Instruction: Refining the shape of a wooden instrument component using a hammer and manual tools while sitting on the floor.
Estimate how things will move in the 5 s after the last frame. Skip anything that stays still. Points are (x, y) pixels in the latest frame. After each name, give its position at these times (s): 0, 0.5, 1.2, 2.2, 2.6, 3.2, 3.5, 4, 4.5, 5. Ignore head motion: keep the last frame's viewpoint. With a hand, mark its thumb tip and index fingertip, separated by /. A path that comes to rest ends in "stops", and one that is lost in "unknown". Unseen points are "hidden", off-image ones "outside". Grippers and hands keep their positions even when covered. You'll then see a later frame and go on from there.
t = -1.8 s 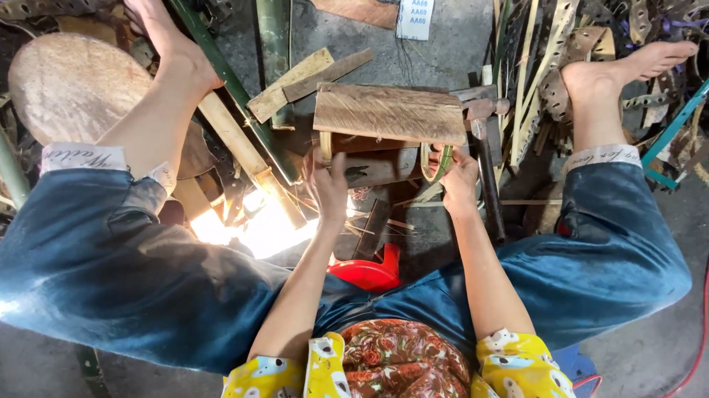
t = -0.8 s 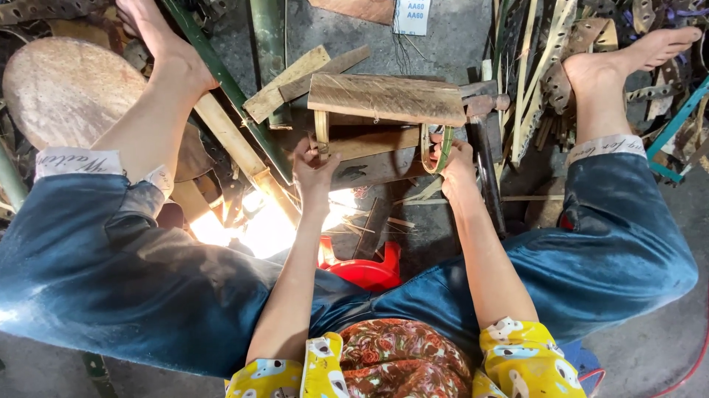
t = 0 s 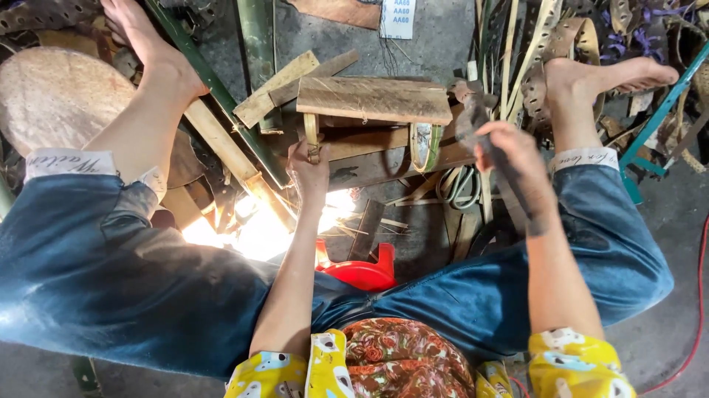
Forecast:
wooden slat frame with bamboo hoops: (373, 111) (365, 114) (359, 118) (357, 121) (361, 120) (361, 112) (365, 92) (367, 85) (362, 99) (369, 98)
dark-handled hammer: (497, 153) (546, 89) (467, 78) (489, 119) (460, 103) (481, 102) (526, 123) (574, 103) (527, 104) (519, 127)
left hand: (329, 147)/(319, 140) (326, 152)/(312, 145) (324, 153)/(313, 149) (321, 158)/(311, 150) (324, 159)/(318, 148) (319, 158)/(315, 150) (326, 140)/(323, 135) (324, 137)/(324, 129) (325, 143)/(319, 140) (329, 147)/(324, 140)
right hand: (488, 137)/(477, 127) (506, 101)/(510, 89) (474, 109)/(462, 98) (515, 105)/(477, 115) (480, 94)/(451, 94) (491, 123)/(468, 116) (548, 136)/(496, 136) (593, 96)/(567, 99) (517, 112)/(522, 114) (419, 127)/(425, 135)

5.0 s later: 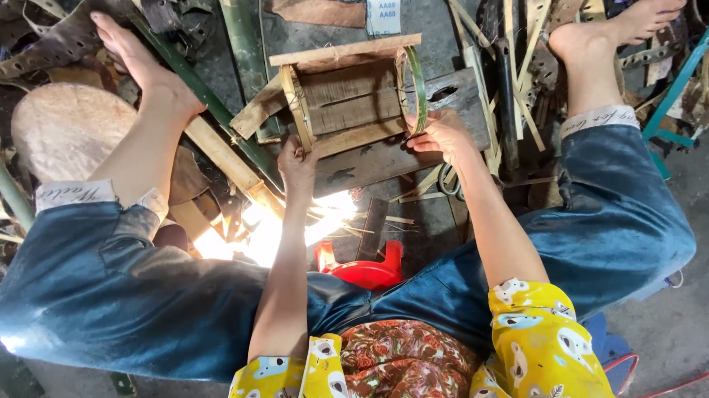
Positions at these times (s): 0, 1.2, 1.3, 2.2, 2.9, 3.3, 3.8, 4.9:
wooden slat frame with bamboo hoops: (350, 94) (393, 119) (392, 117) (392, 139) (380, 94) (380, 96) (384, 101) (384, 107)
left hand: (317, 148)/(311, 141) (340, 136)/(316, 106) (335, 131)/(314, 107) (320, 133)/(325, 120) (330, 137)/(316, 128) (316, 132)/(315, 129) (309, 113)/(318, 114) (308, 118)/(314, 119)
right hand: (404, 117)/(413, 124) (425, 132)/(429, 127) (425, 129)/(428, 126) (427, 116)/(429, 123) (423, 103)/(431, 103) (425, 109)/(431, 102) (432, 108)/(441, 114) outside

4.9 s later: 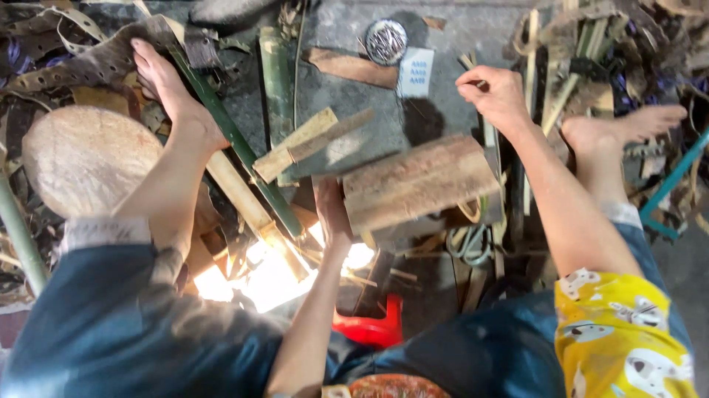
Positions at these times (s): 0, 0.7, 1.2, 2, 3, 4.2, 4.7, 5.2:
wooden slat frame with bamboo hoops: (419, 186) (427, 205) (426, 209) (424, 206) (421, 182) (425, 181) (307, 139) (254, 142)
low dark wooden stool: (410, 210) (410, 210) (410, 210) (410, 210) (410, 210) (410, 210) (409, 194) (420, 212)
left hand: (342, 186)/(347, 185) (355, 210)/(348, 180) (352, 212)/(348, 182) (355, 206)/(349, 178) (360, 207)/(347, 179) (364, 202)/(354, 194) (292, 203)/(265, 187) (249, 188)/(226, 175)
right hand: (464, 92)/(460, 87) (394, 57)/(395, 56) (402, 58)/(402, 60) (386, 50)/(384, 52) (474, 189)/(480, 187) (484, 192)/(490, 187) (405, 184)/(422, 156) (429, 231)/(432, 207)

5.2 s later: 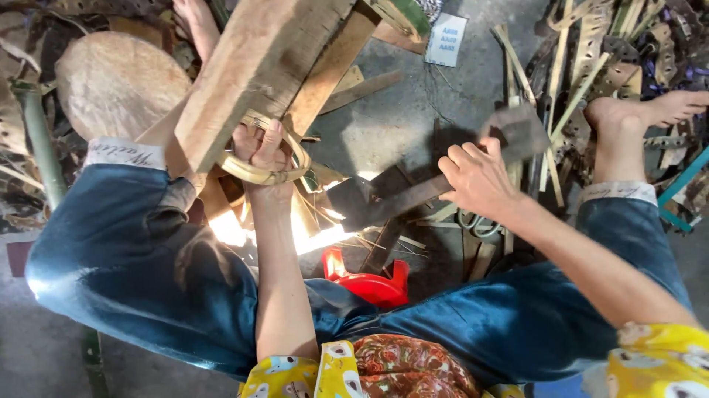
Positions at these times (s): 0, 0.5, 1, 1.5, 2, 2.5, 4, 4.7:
wooden slat frame with bamboo hoops: (282, 77) (343, 80) (416, 88) (456, 149) (435, 130) (428, 123) (447, 129) (438, 123)
low dark wooden stool: (438, 171) (445, 136) (439, 150) (432, 95) stops
left hand: (273, 124)/(252, 109) (328, 155)/(310, 123) (354, 149)/(342, 128) (394, 182)/(379, 165) (398, 192)/(384, 178) (404, 191)/(392, 182) (419, 192)/(403, 188) (420, 190)/(390, 175)
right hand: (445, 192)/(451, 166) (482, 148)/(482, 139) (455, 160)/(470, 174) (520, 141)/(506, 155) (510, 109)/(480, 115) (493, 97)/(490, 107) (468, 209)/(475, 200) (504, 153)/(509, 140)

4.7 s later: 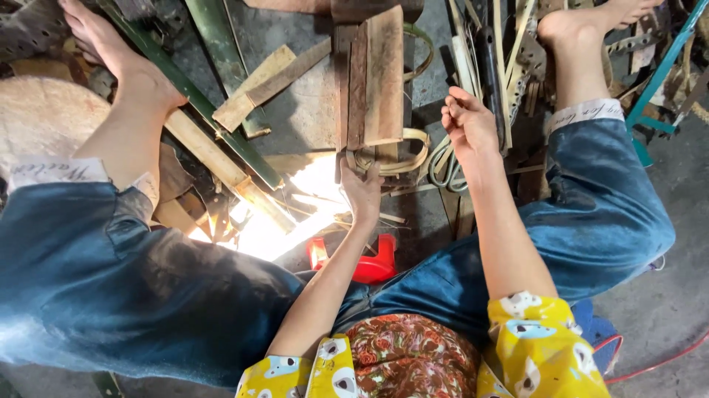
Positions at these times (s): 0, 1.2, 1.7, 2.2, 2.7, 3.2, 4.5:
wooden slat frame with bamboo hoops: (379, 88) (380, 78) (387, 79) (393, 95) (386, 90) (390, 93) (360, 97)
short thick green bamboo tube: (225, 57) (217, 36) (236, 48) outside outside (523, 8) (432, 56)
left hand: (378, 161)/(346, 153) (269, 104)/(268, 97) outside (177, 68)/(109, 23) (122, 87)/outside (102, 85)/(145, 4) (197, 95)/(135, 5)
right hand: (451, 104)/(454, 90) (226, 74)/(264, 69) (235, 87)/(267, 76) (206, 4)/(216, 28) (502, 38)/(501, 6) (497, 65)/(517, 54) (445, 70)/(448, 57)

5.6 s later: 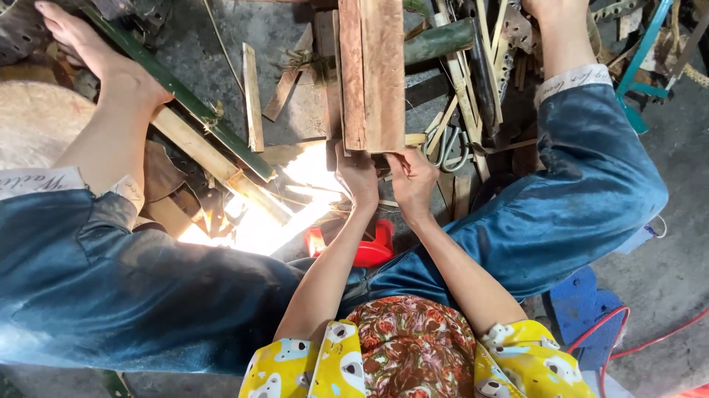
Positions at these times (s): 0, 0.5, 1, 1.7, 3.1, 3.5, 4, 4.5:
left hand: (359, 151)/(349, 139) (357, 148)/(348, 137) (360, 151)/(351, 138) (362, 164)/(342, 149) (372, 159)/(378, 151) (375, 157)/(379, 149) (376, 161)/(379, 150) (366, 164)/(368, 147)
right hand: (386, 155)/(386, 150) (388, 148)/(387, 148) (391, 153)/(396, 154) (385, 146)/(392, 144) (396, 161)/(394, 156) (386, 149)/(386, 150) (391, 151)/(391, 155) (391, 152)/(396, 162)

